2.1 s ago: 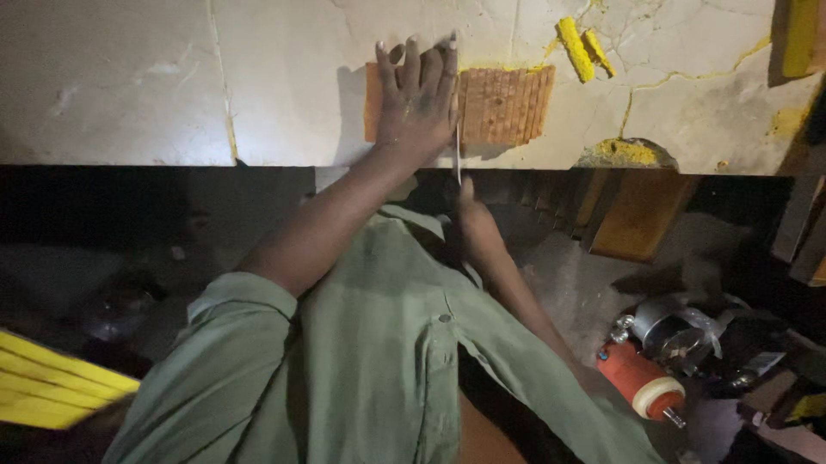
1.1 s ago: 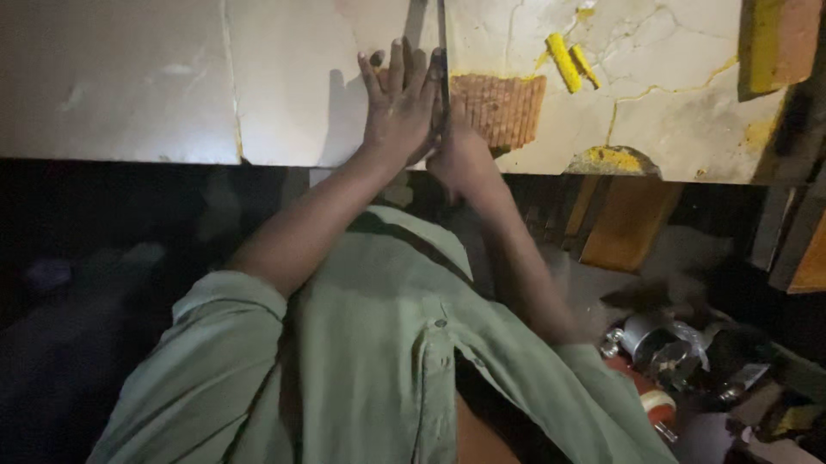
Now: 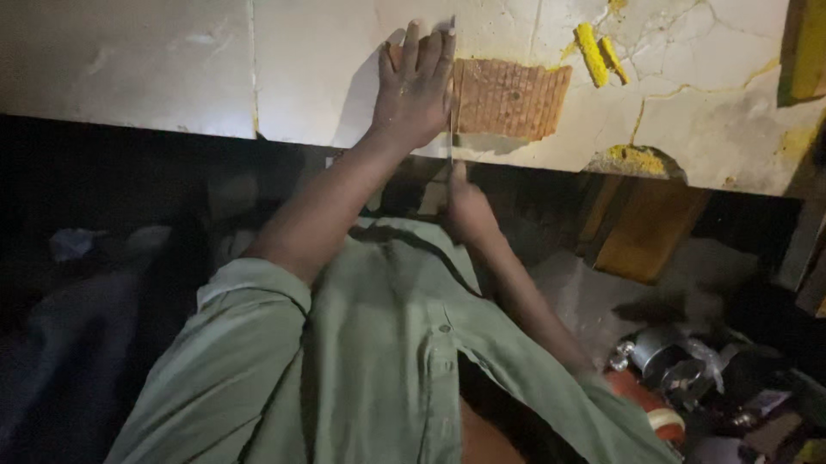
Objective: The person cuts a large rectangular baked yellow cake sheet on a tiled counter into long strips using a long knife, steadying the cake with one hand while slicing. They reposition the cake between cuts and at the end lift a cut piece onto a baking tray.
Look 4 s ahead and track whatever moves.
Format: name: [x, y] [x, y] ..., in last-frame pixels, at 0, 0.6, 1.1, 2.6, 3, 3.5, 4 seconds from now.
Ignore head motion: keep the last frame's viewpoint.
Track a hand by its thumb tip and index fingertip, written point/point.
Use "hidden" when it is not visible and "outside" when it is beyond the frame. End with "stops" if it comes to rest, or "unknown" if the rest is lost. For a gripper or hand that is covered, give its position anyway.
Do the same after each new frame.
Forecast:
long knife: [452, 116] [463, 162] [446, 58] [445, 158] [436, 44] [432, 105] [432, 154]
left hand: [452, 86]/[448, 30] [445, 90]/[443, 37] [440, 95]/[435, 37] [430, 83]/[428, 29] [423, 81]/[422, 23] [424, 85]/[416, 28] [417, 85]/[412, 31]
right hand: [449, 214]/[466, 168] [444, 247]/[463, 199] [430, 174]/[448, 122] [424, 239]/[449, 194] [426, 145]/[442, 101] [434, 180]/[438, 183] [411, 243]/[436, 197]

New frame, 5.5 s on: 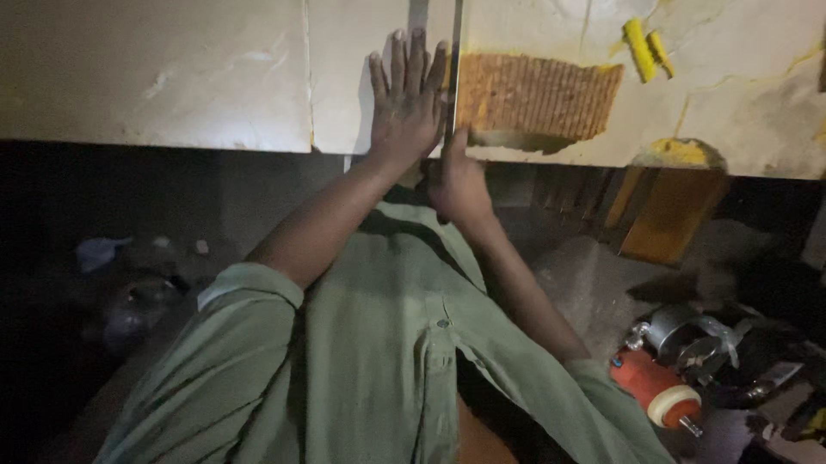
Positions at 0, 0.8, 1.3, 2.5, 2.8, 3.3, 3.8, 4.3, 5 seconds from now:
long knife: [453, 77] [529, 90] [613, 113] outside outside outside [735, 68] [677, 192] [740, 213]
brown cake loaf: [532, 97] [532, 97] [532, 97] outside outside outside stops
brown cake loaf: outside outside outside outside outside outside outside outside [802, 18]
yellow cake end slice: [444, 84] [420, 78] outside hidden hidden hidden hidden hidden hidden
left hand: [444, 89]/[437, 41] [424, 100]/[419, 48] outside outside outside [299, 83]/[261, 35] [589, 174]/[618, 136] [744, 49]/[773, 19] [821, 69]/[817, 63]
right hand: [432, 163]/[454, 138] [479, 181]/[510, 155] [598, 183]/[616, 164] outside outside [476, 22]/[478, 0] [709, 155]/[721, 147] [689, 238]/[693, 236] [720, 246]/[714, 255]

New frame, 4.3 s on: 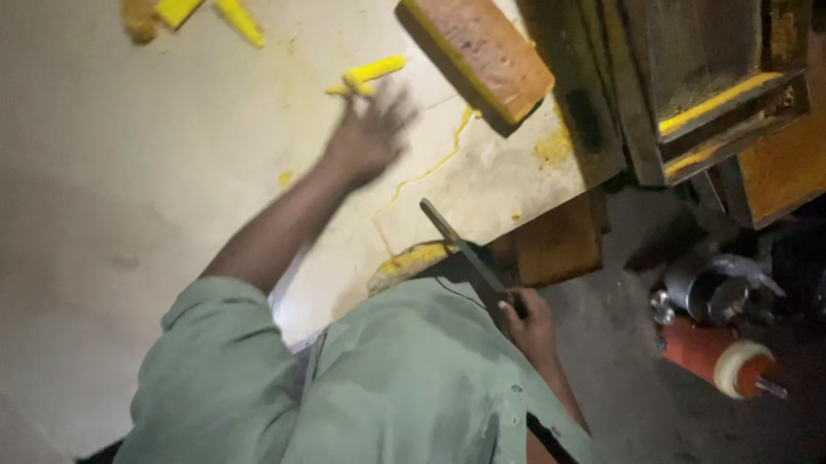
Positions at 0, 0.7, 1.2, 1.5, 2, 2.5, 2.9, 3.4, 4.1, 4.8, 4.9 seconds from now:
long knife: [471, 258] [547, 243] [470, 189] [408, 260] [305, 297] [271, 300] [293, 284] [295, 290] [314, 333] [303, 339] [286, 298]
brown cake loaf: [480, 52] [422, 96] [286, 241] [219, 320] [176, 356] stops
left hand: [399, 139]/[405, 101] [485, 111]/[482, 104] [340, 249]/[295, 182] [299, 305]/[255, 242] [270, 329]/[234, 275] [260, 310]/[229, 280] [260, 312]/[222, 280] [260, 313]/[224, 279] [253, 314]/[222, 285] [252, 314]/[217, 282] [253, 309]/[215, 279]
right hand: [502, 301]/[512, 292] [538, 293]/[543, 301] [488, 258]/[501, 241] [438, 315]/[435, 290] [339, 350]/[341, 331] [310, 372]/[311, 338] [334, 358]/[337, 323] [336, 355]/[338, 337] [342, 398]/[338, 355] [332, 411]/[329, 369] [332, 371]/[318, 334]

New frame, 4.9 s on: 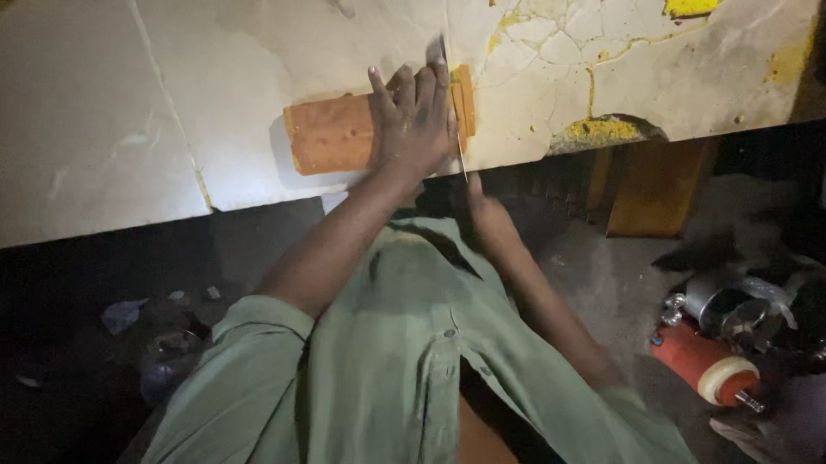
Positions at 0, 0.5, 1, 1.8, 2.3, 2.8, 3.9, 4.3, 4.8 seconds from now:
long knife: [457, 129] [467, 172] [433, 57] [442, 123] [422, 59] [429, 100] [444, 174] [399, 64] [409, 91]
left hand: [448, 117]/[435, 62] [443, 117]/[429, 66] [433, 106]/[421, 53] [431, 110]/[414, 61] [422, 103]/[404, 54] [420, 112]/[402, 61] [409, 114]/[389, 64] [401, 108]/[383, 57] [402, 112]/[379, 61]
right hand: [473, 220]/[477, 177] [464, 258]/[483, 205] [449, 172]/[464, 121] [458, 214]/[464, 166] [431, 168]/[446, 122] [438, 198]/[454, 150] [450, 256]/[460, 208] [411, 170]/[423, 123] [422, 182]/[432, 166]

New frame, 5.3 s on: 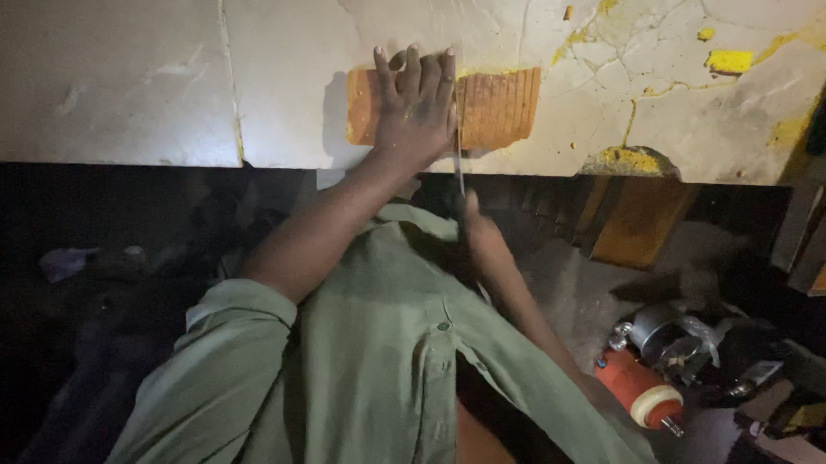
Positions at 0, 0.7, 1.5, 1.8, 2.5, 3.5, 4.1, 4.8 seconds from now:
long knife: [458, 142] [451, 131] [447, 80] [443, 134] [441, 161] [420, 81] [424, 134] [412, 120]
left hand: [450, 107]/[442, 53] [443, 109]/[435, 53] [435, 101]/[425, 45] [431, 103]/[422, 49] [428, 102]/[416, 49] [418, 98]/[408, 39] [413, 104]/[403, 45] [405, 104]/[394, 49]
right hand: [470, 204]/[464, 230] [453, 218]/[462, 194] [438, 181]/[455, 139] [442, 220]/[457, 181] [434, 246]/[450, 195] [419, 191]/[434, 152] [432, 204]/[438, 211] [415, 210]/[426, 175]

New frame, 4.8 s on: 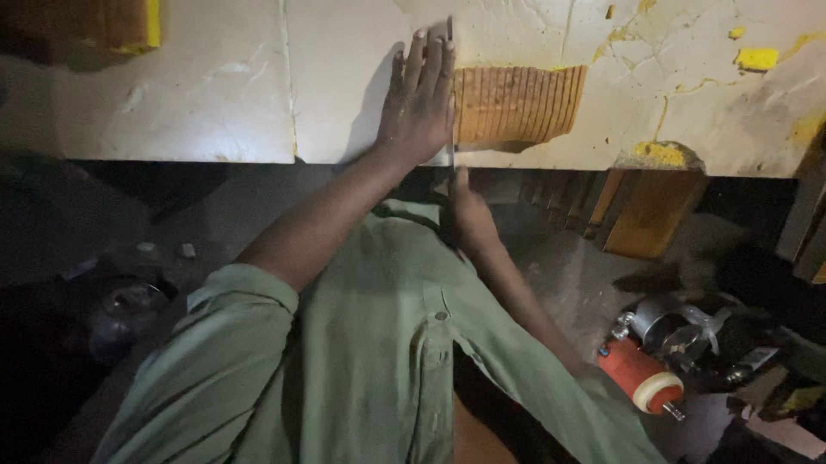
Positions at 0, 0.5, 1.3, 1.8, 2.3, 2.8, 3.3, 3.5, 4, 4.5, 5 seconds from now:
long knife: [453, 116] [461, 166] [440, 129] [435, 119] [427, 40] [426, 82] [434, 165] [420, 91] [410, 70] [419, 170] [499, 73]
yellow cake end slice: hidden hidden hidden hidden hidden hidden hidden hidden [402, 80] [406, 92] [379, 73]
left hand: [448, 101]/[443, 47] [445, 98]/[439, 46] [434, 90]/[433, 35] [431, 87]/[424, 31] [419, 89]/[419, 32] [419, 90]/[417, 35] [415, 95]/[411, 41] [413, 94]/[407, 39] [404, 92]/[392, 41] [398, 103]/[397, 61] [384, 100]/[380, 50]
right hand: [454, 204]/[464, 171] [445, 244]/[465, 203] [447, 211]/[451, 189] [436, 188]/[444, 171] [422, 154]/[436, 113] [423, 183]/[437, 142] [430, 221]/[433, 212] [417, 192]/[432, 161] [402, 174]/[427, 128] [415, 219]/[419, 235] [458, 168]/[484, 138]

